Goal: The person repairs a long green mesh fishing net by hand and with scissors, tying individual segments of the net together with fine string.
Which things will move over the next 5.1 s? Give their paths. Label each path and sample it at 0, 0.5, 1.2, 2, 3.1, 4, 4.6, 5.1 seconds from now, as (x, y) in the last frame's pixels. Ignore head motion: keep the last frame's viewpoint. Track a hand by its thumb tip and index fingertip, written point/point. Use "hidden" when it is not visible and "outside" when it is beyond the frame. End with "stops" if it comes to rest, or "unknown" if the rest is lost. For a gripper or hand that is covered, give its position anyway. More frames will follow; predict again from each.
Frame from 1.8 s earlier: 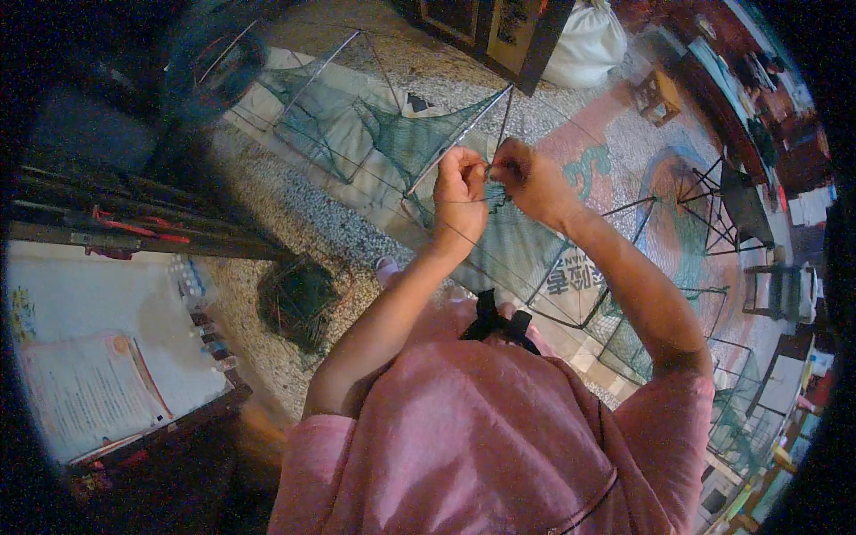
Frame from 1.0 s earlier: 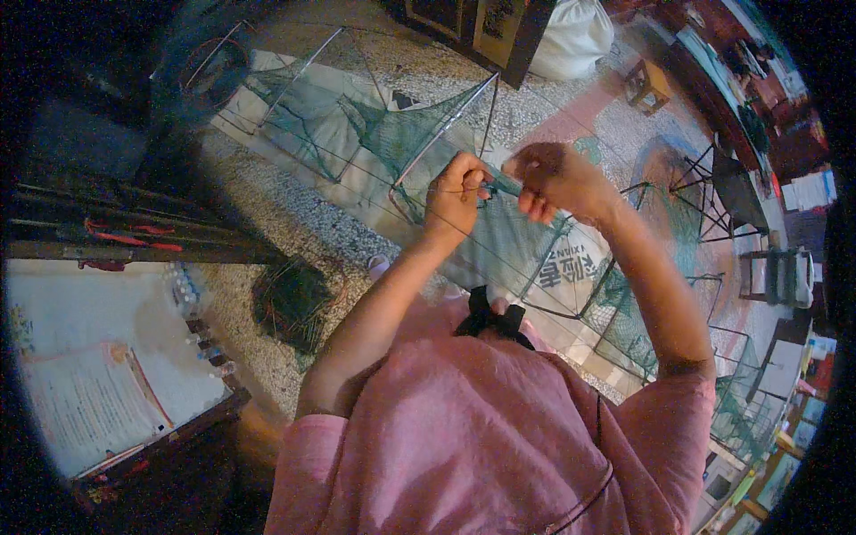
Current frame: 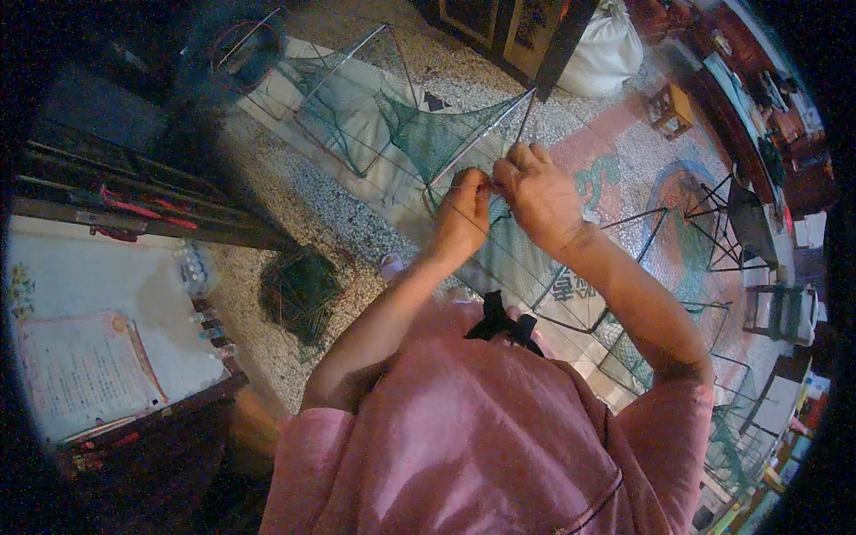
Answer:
long green mesh fishing net: (515, 257) (517, 255) (523, 248) (534, 245) (529, 256) stops
fine dark string: (492, 185) (495, 181) (525, 181) (553, 179) (519, 198) (523, 199) (519, 192) (518, 194)
left hand: (482, 189)/(485, 182) (496, 190)/(501, 183) (510, 189)/(511, 191) (518, 195)/(515, 183) (512, 193)/(515, 199) (513, 194)/(515, 198) (515, 192)/(518, 195) (508, 199)/(511, 194)
right hand: (505, 181)/(506, 174) (510, 188)/(506, 179) (547, 155)/(542, 169) (602, 168)/(595, 173) (531, 201)/(538, 193) (528, 207)/(537, 192) (530, 195)/(535, 192) (532, 205)/(532, 192)

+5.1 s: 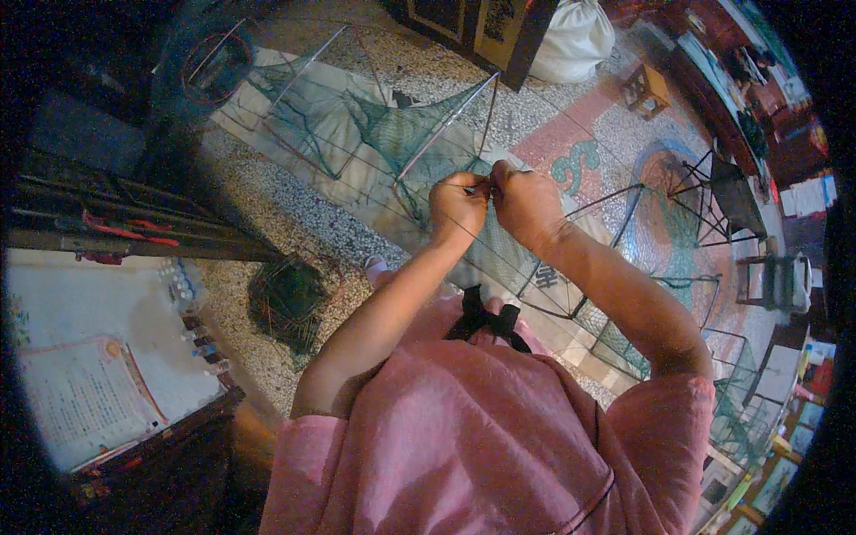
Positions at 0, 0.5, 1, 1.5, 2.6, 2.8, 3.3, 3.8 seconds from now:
long green mesh fishing net: (503, 249) (505, 244) (506, 240) (505, 243) (509, 237) (508, 232) (502, 173) (482, 180)
fine dark string: (490, 183) (484, 175) (491, 164) (488, 180) (491, 129) (488, 126) (512, 115) (504, 95)
left hand: (480, 190)/(483, 185) (480, 176)/(479, 174) (490, 183)/(490, 186) (481, 178)/(480, 178) (493, 181)/(491, 174) (491, 186)/(481, 171) (439, 258)/(466, 246) (502, 81)/(507, 89)
right hand: (505, 193)/(504, 181) (492, 178)/(497, 182) (505, 150)/(497, 159) (498, 177)/(506, 175) (494, 74)/(495, 82) (493, 76)/(497, 83) (516, 113)/(517, 124) (498, 101)/(492, 110)

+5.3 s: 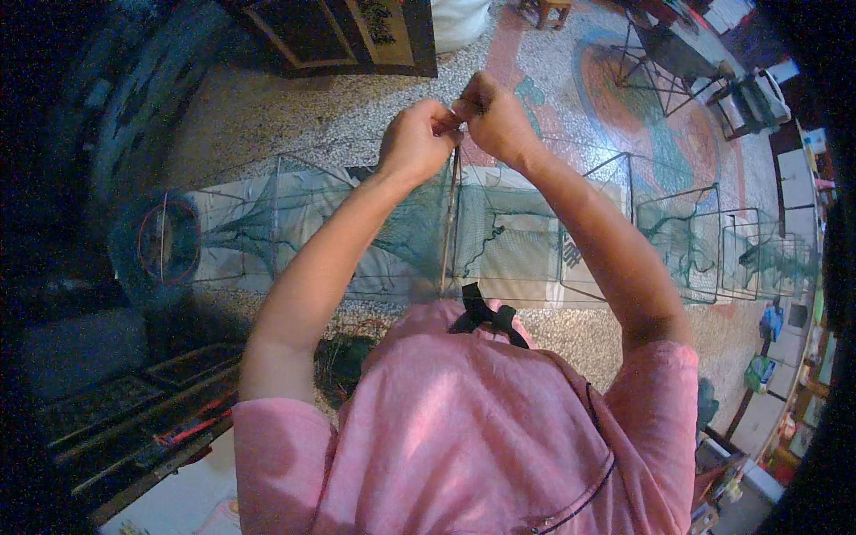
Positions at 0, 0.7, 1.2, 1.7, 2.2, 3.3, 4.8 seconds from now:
fine dark string: (456, 116) (470, 119) (467, 121) (473, 162) (465, 157) stops
left hand: (456, 133)/(450, 126) (455, 129)/(455, 126) (453, 131)/(454, 126) (454, 153)/(457, 149) stops
right hand: (457, 104)/(467, 101) (477, 110)/(487, 111) (473, 103)/(481, 108) (486, 160)/(483, 166) (466, 157)/(462, 165) (468, 152)/(465, 161) (476, 167)/(476, 162)

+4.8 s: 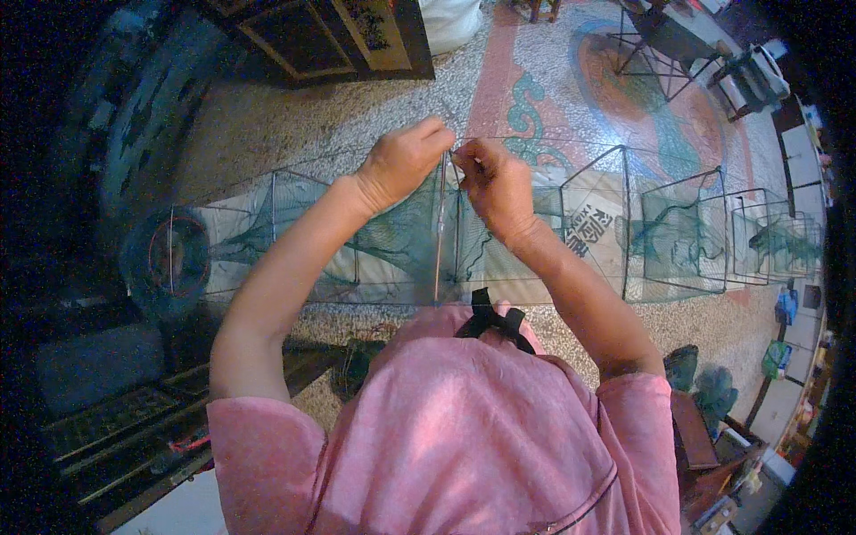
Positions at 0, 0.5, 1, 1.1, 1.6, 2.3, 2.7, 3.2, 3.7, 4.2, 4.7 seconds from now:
fine dark string: (455, 148) (452, 131) (439, 120) (443, 122) (453, 138) (455, 151) (456, 148) (455, 146) (452, 143) (455, 147) (460, 146)
left hand: (440, 148)/(443, 146) (437, 135)/(441, 132) (438, 137)/(434, 134) (439, 134)/(433, 131) (442, 144)/(442, 139) (438, 148)/(447, 148) (439, 148)/(447, 146) stops
right hand: (466, 164)/(465, 159) (465, 137)/(466, 124) (442, 108)/(448, 103) (445, 111)/(451, 105) (469, 141)/(476, 138) (454, 150)/(453, 158) stops

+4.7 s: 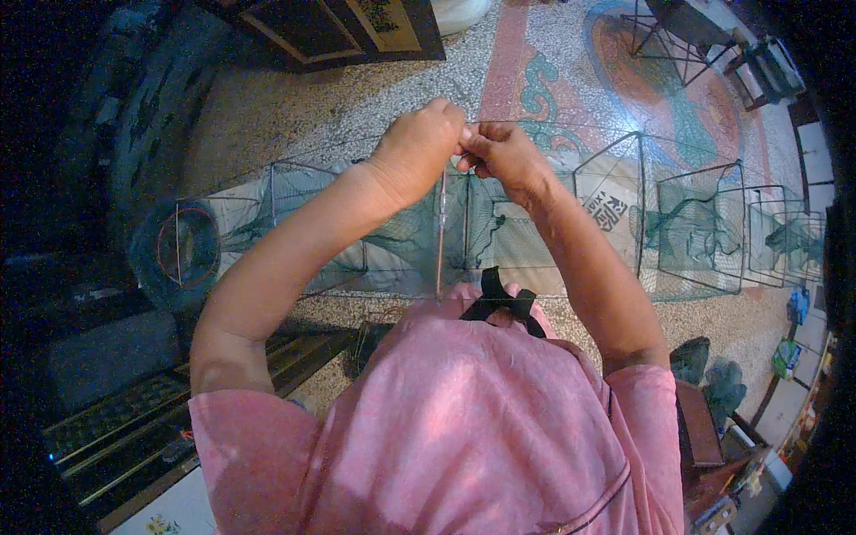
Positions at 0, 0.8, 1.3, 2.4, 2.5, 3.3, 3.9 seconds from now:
long green mesh fishing net: (492, 233) (494, 233) (496, 230) (542, 211) (534, 209) (595, 197) (547, 227)
left hand: (454, 136)/(451, 128) (444, 125)/(439, 109) (424, 105)/(421, 90) (434, 285)/(423, 280) (436, 275)/(424, 271) (392, 196)/(402, 199) (428, 216)/(438, 221)
right hand: (459, 131)/(456, 145) (458, 129)/(456, 144) (470, 138)/(465, 138) (675, 273)/(687, 258) (670, 275)/(681, 258) (772, 208)/(761, 203) (732, 235)/(725, 224)

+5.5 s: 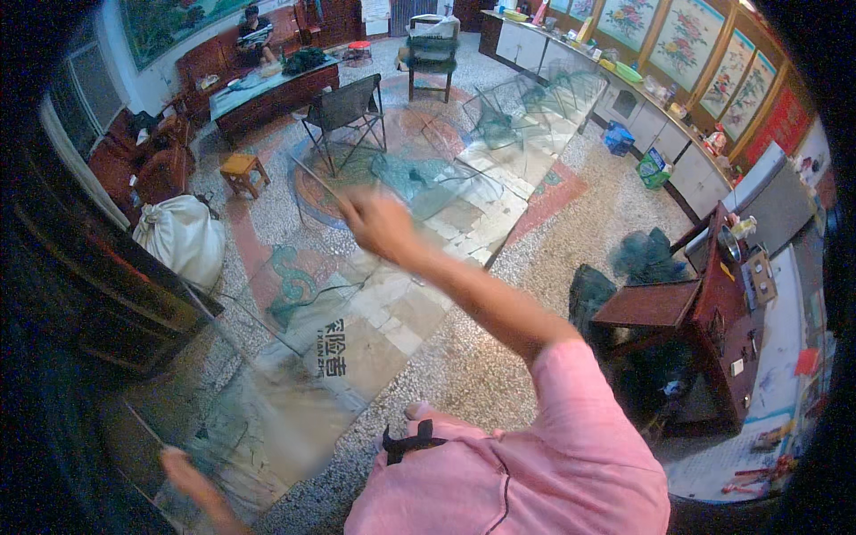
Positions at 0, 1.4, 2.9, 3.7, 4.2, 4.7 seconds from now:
long green mesh fishing net: (314, 321) (326, 350) stops
left hand: (175, 452)/(180, 453) (188, 461)/(200, 460) (257, 498)/(257, 486) (397, 437)/(405, 429) (386, 374)/(392, 374) (403, 347)/(405, 349)
right hand: (345, 209)/(357, 214) (478, 279)/(477, 279) (499, 438)/(502, 436) (555, 419)/(558, 420) (580, 457)/(579, 456) (579, 447)/(577, 450)

